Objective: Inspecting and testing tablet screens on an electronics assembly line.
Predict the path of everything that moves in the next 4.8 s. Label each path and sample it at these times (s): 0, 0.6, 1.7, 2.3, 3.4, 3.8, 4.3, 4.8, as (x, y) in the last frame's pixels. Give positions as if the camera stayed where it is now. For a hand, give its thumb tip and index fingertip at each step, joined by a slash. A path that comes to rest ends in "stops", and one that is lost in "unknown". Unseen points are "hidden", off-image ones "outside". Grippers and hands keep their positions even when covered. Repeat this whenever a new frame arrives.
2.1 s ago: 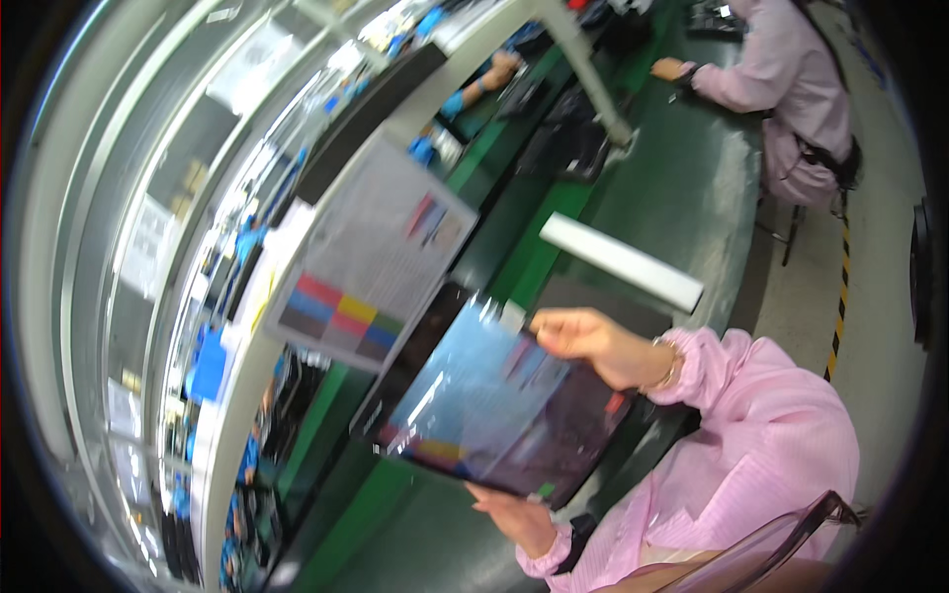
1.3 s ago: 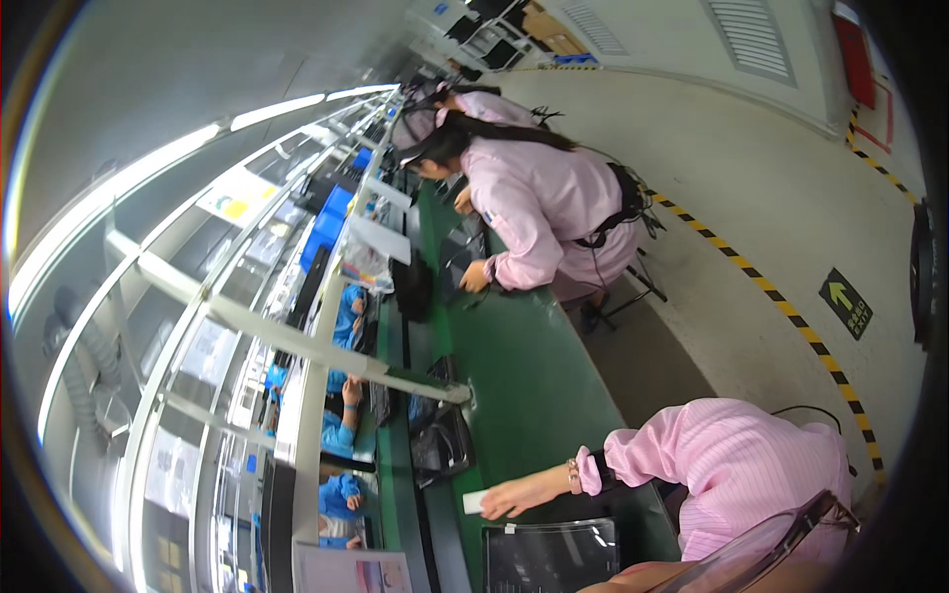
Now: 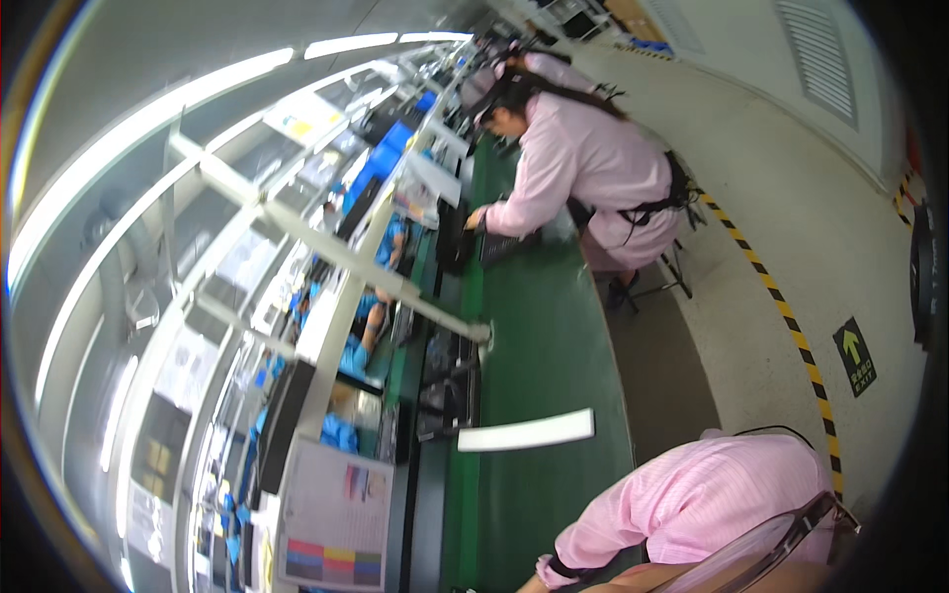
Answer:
white foam bar: (526, 433) (514, 443) (552, 362) (543, 364) (545, 456) (545, 456) (549, 453) (531, 463)
black tablet with screen film: (443, 412) (443, 412) (443, 412) (420, 443) outside stops
black tablet with screen film: (449, 360) (449, 360) (449, 360) (435, 389) (521, 520) stops
black foam tray: (448, 385) (448, 385) (448, 385) (423, 413) (524, 560) stops
left hand: (512, 542)/(470, 550) outside (452, 472)/(472, 473) (446, 486)/(438, 486) outside outside outside unknown
right hand: outside/(524, 592) (531, 452)/(512, 431) (581, 383)/(562, 356) (564, 371)/(550, 352) (539, 489)/(516, 495) (526, 516)/(502, 526) (591, 451)/(558, 445) (576, 475)/(543, 468)

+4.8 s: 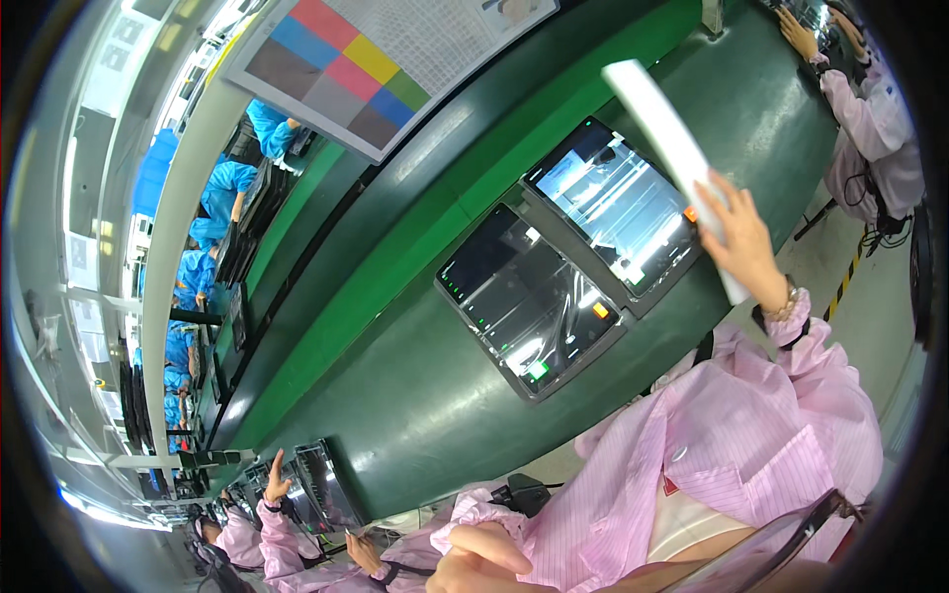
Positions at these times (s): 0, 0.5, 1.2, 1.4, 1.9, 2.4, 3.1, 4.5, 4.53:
white foam bar: (685, 166) (579, 261) (614, 195) (661, 168) (657, 170) (662, 166) (680, 145) stops
left hand: outside (582, 472)/(584, 456) (579, 383)/(566, 362) (640, 345)/(633, 314) (641, 321)/(632, 293) (473, 341)/(450, 320) (485, 361)/(462, 342) (470, 361)/(478, 343) (470, 364)/(478, 346)
right hand: (712, 233)/(704, 188) (614, 315)/(595, 278) (651, 262)/(630, 220) (687, 222)/(672, 182) (691, 227)/(674, 186) (699, 223)/(676, 184) (669, 181)/(656, 153) (573, 316)/(568, 263) (575, 302)/(568, 249)

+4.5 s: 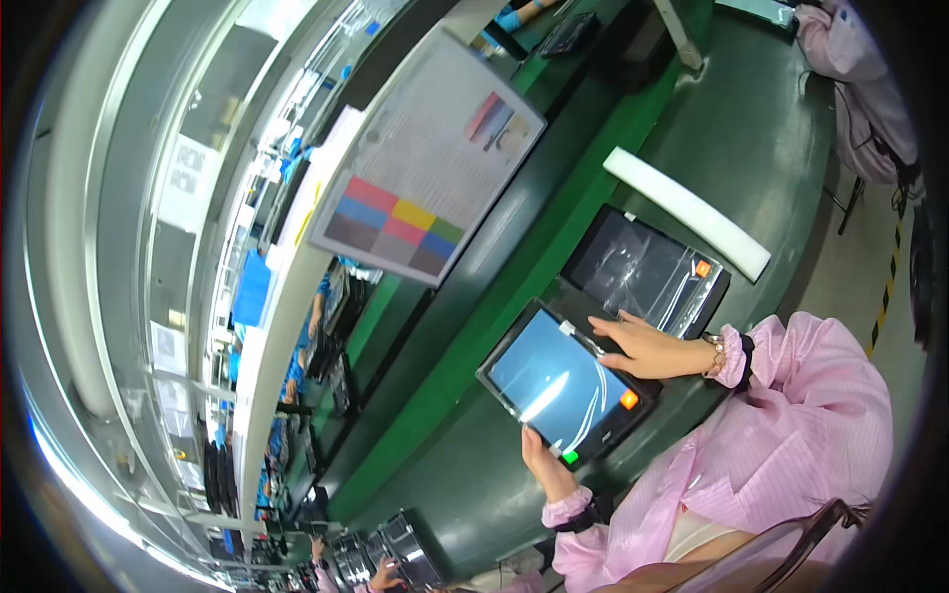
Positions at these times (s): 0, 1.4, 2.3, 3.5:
black tablet with screen film: (560, 382) (472, 243) (497, 265) (531, 315)
left hand: (529, 432)/(536, 417) (521, 353)/(501, 326) (500, 342)/(453, 328) (589, 431)/(509, 419)
right hand: (604, 370)/(596, 327) (516, 175)/(506, 199) (534, 193)/(519, 215) (609, 238)/(588, 270)

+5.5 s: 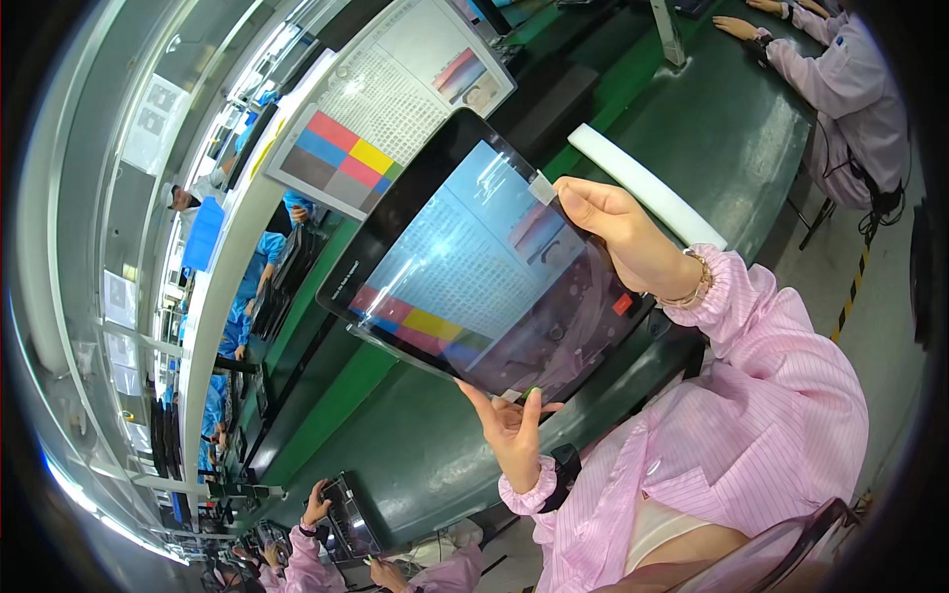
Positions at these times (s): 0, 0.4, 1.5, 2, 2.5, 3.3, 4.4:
black tablet with screen film: (482, 270) (480, 280) (490, 349) stops
black tablet with screen film: (602, 284) (602, 284) (602, 284) (581, 238) (613, 237) (572, 329) (532, 362)
right hand: (567, 190)/(541, 221) (563, 211)/(536, 235) (639, 244)/(632, 210) (645, 235)/(636, 207) (617, 182)/(602, 137) (570, 239)/(548, 224) (555, 278)/(532, 289)

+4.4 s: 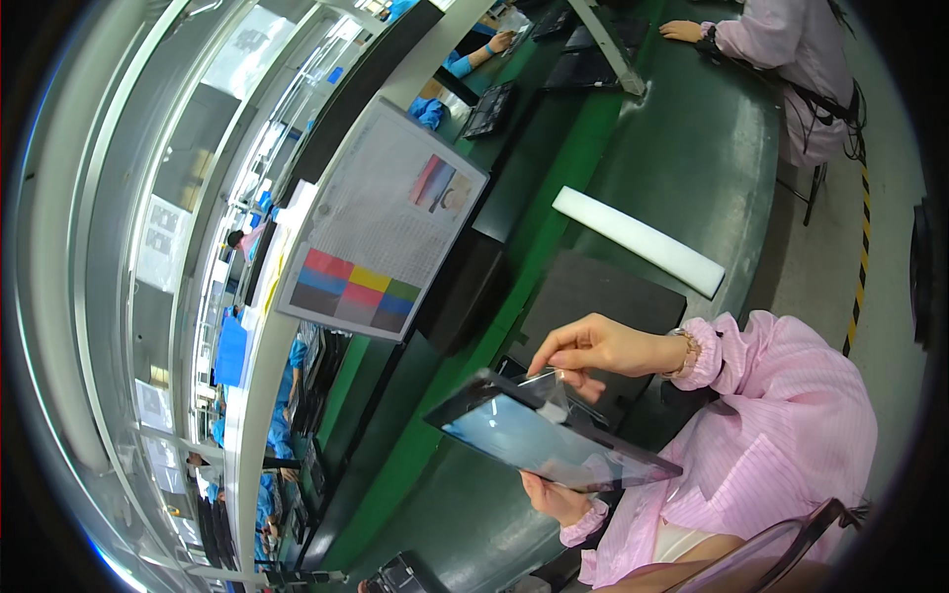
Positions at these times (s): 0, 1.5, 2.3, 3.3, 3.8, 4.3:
black tablet with screen film: (549, 437) (426, 299) (485, 344) (480, 367) stops
left hand: (526, 479)/(524, 452) (488, 383)/(468, 370) (454, 395)/(434, 386) (566, 461)/(482, 460) (571, 466)/(482, 463) (571, 467)/(487, 464)
right hand: (550, 365)/(532, 378) (443, 230)/(433, 263) (532, 268)/(517, 298) (551, 291)/(523, 327) stops

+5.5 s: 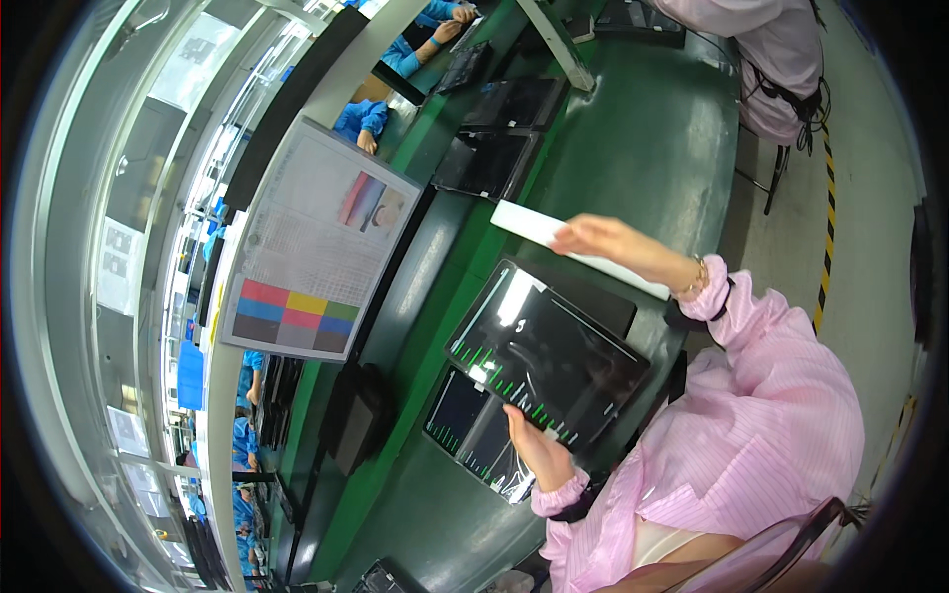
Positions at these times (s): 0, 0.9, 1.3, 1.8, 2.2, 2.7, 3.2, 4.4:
white foam bar: (581, 248) (581, 248) (581, 248) (657, 210) (645, 142) (657, 147) stops
black tablet with screen film: (482, 437) (420, 500) (384, 541) (376, 527) hidden hidden hidden hidden
black tablet with screen film: (546, 356) (467, 438) (414, 500) (410, 485) (410, 485) hidden hidden hidden
black foam tray: (578, 296) (444, 469) (398, 525) (394, 519) (394, 519) hidden hidden hidden
black tablet with screen film: (482, 163) (482, 163) (482, 163) (482, 163) (482, 163) (453, 216) (434, 288) (493, 414)
black tablet with screen film: (513, 104) (513, 104) (513, 104) (513, 104) (513, 104) (482, 135) (478, 200) (513, 331)
black foam tray: (500, 132) (500, 132) (500, 132) (500, 132) (500, 132) (470, 181) (458, 250) (498, 374)
left hand: (508, 412)/(520, 393) (528, 490)/(524, 480) (488, 509)/(465, 510) (480, 319)/(475, 307) (461, 286)/(461, 280) (451, 273)/(457, 267) (415, 364)/(430, 351) (469, 447)/(458, 441)
right hand: (583, 233)/(558, 239) (508, 428)/(520, 405) (491, 465)/(466, 437) (696, 248)/(663, 229) (582, 155)/(576, 129) (517, 119)/(525, 125) (522, 194)/(530, 183) (539, 338)/(517, 318)

